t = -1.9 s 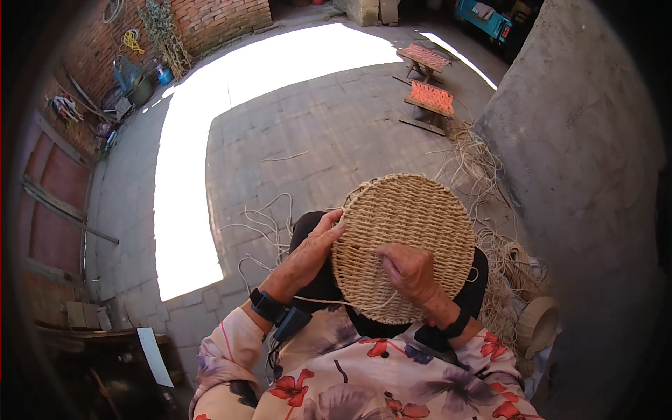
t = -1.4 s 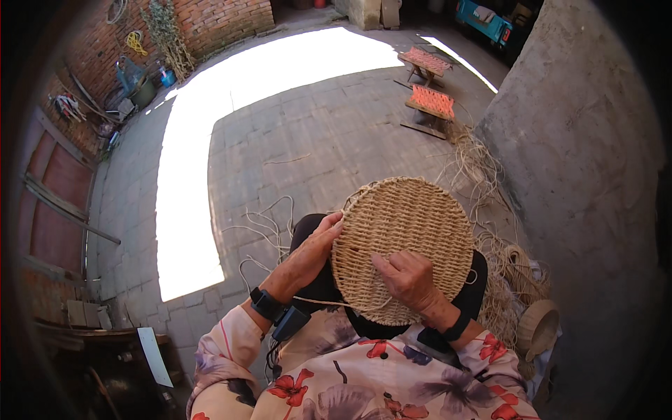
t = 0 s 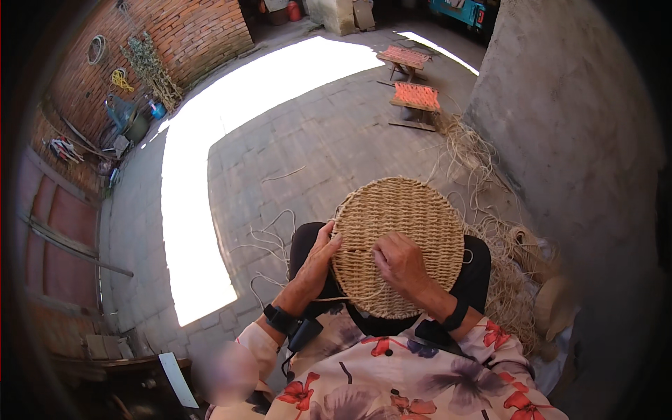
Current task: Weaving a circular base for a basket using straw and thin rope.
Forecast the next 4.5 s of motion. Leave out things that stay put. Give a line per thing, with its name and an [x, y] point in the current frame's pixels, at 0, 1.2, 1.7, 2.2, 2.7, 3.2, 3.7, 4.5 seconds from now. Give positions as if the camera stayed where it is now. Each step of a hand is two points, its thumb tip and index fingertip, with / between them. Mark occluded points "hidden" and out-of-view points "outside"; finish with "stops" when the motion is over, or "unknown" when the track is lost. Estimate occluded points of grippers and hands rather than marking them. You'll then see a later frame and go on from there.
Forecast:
thin straw rope strand: [336, 299] [355, 289] [363, 283] [351, 273] [360, 274] [358, 267] [358, 268] [336, 271]
left hand: [340, 235]/[343, 222] [358, 249]/[337, 221] [339, 241]/[336, 227] [348, 247]/[338, 224] [350, 249]/[339, 222] [356, 251]/[336, 223] [356, 250]/[342, 221] [333, 248]/[331, 223]

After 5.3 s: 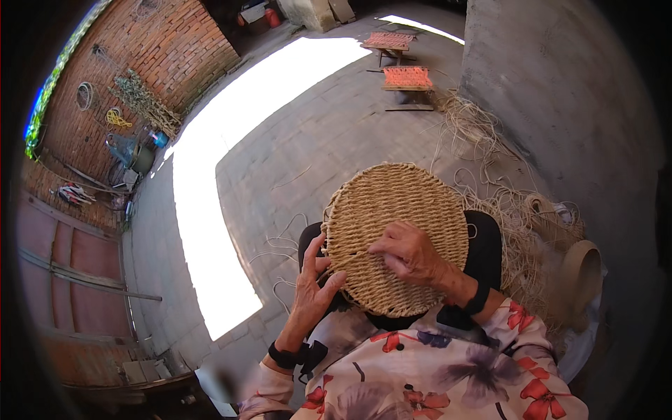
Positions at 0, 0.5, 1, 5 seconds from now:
round woven straw basket base: [396, 239] [398, 237] [396, 239] [379, 247]
thin straw rope strand: [343, 264] [349, 258] [344, 266] [368, 326]
left hand: [343, 271]/[321, 236] [357, 267]/[340, 220] [334, 281]/[341, 233] unknown
right hand: [388, 257]/[376, 250] [398, 257]/[394, 250] [397, 262]/[391, 252] [402, 280]/[406, 271]

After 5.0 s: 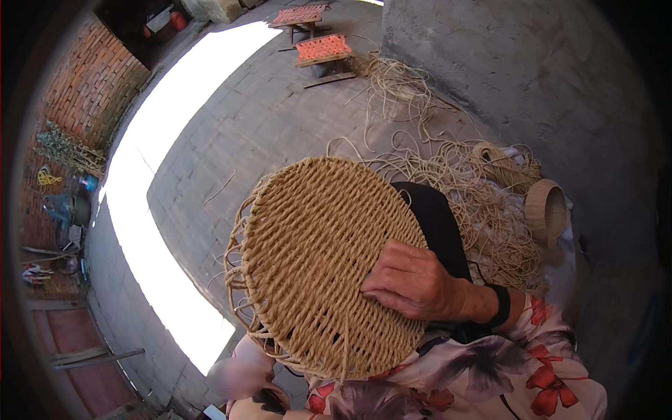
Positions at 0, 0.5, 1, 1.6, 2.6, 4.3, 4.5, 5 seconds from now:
round woven straw basket base: [331, 267] [331, 268] [326, 266] [339, 265] [342, 233] [343, 233] [351, 229] [344, 235]
thin straw rope strand: [346, 341] [347, 342] [334, 336] [308, 310] [289, 305] [364, 240] [346, 251] [366, 252]
right hand: [369, 297]/[372, 289] [381, 298]/[383, 293] [374, 281]/[379, 282] [357, 265]/[363, 262] [403, 184]/[407, 179] [392, 211]/[396, 207] [355, 241]/[355, 237] [395, 215]/[387, 206]

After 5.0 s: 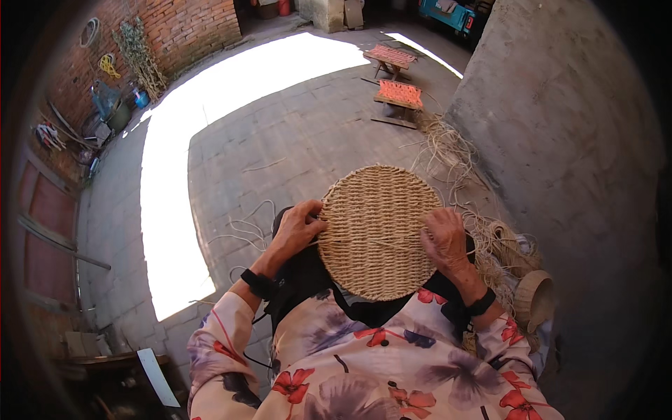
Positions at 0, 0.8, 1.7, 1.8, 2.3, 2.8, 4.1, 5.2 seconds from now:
thin straw rope strand: [399, 245] [402, 250] [403, 256] [402, 255] [408, 255] [406, 258] [447, 278] [399, 334]
left hand: [325, 225]/[324, 211] [323, 226]/[323, 211] [339, 244]/[338, 240] [338, 244]/[338, 242] [366, 257]/[378, 256] [395, 292]/[395, 298] [366, 241]/[362, 239] [379, 238]/[382, 235]
right hand: [425, 232]/[423, 222] [424, 240]/[425, 229] [448, 209]/[447, 214] [449, 208]/[448, 212] [397, 290]/[401, 288] [400, 289]/[397, 283] [391, 249]/[386, 244] [420, 334]/[417, 327]

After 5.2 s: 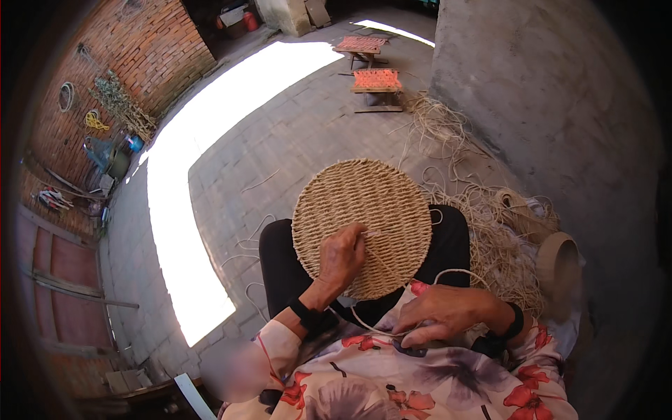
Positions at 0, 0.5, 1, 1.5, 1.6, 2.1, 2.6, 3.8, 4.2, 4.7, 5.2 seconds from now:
thin straw rope strand: [391, 333] [389, 280] [390, 278] [381, 300] [379, 299] [385, 228] [387, 225] [391, 258] [396, 268] stops
left hand: [360, 236]/[363, 232] [364, 243]/[369, 227] [368, 239]/[365, 218] [354, 229]/[354, 229] [354, 230]/[355, 229] [375, 218]/[378, 214] [384, 225]/[383, 226] [377, 234]/[379, 228] [383, 229]/[385, 224] stops
right hand: [410, 332]/[408, 324] [382, 241]/[382, 237] [380, 238]/[383, 235] [371, 239]/[372, 237] [372, 239]/[372, 237] [394, 215]/[395, 211] [394, 230]/[394, 228] [420, 212]/[415, 206] [413, 230]/[410, 226] [409, 233]/[407, 228] [405, 234]/[404, 228]

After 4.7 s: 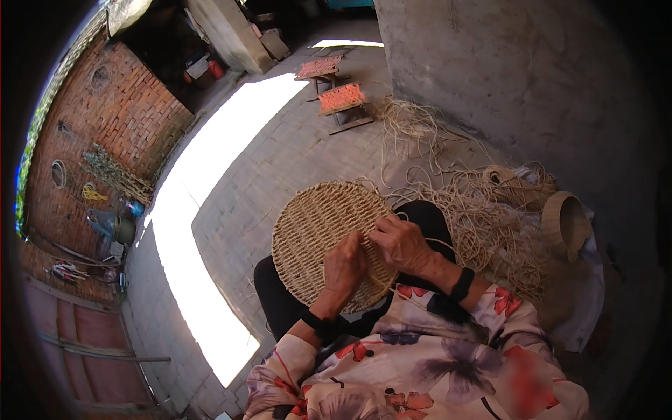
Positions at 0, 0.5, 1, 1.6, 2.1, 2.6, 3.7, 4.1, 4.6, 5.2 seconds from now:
thin straw rope strand: [378, 282] [377, 282] [377, 281] [377, 283] [369, 246] [371, 251] [358, 245] [399, 228] [405, 220] [392, 230]
left hand: [358, 245]/[358, 243] [356, 245]/[359, 239] [363, 253]/[363, 231] [369, 251]/[348, 222] [370, 251]/[349, 224] [377, 254]/[358, 221] [342, 253]/[341, 232] [303, 254]/[304, 249] [299, 257]/[301, 252] [291, 252]/[292, 245]
right hand: [381, 243]/[377, 238] [379, 244]/[377, 239] [379, 247]/[375, 239] [379, 248]/[378, 240] [378, 242]/[382, 240] [377, 243]/[380, 240] [383, 236]/[381, 230] [498, 176]/[502, 169] [477, 185]/[480, 198] [413, 239]/[414, 217]

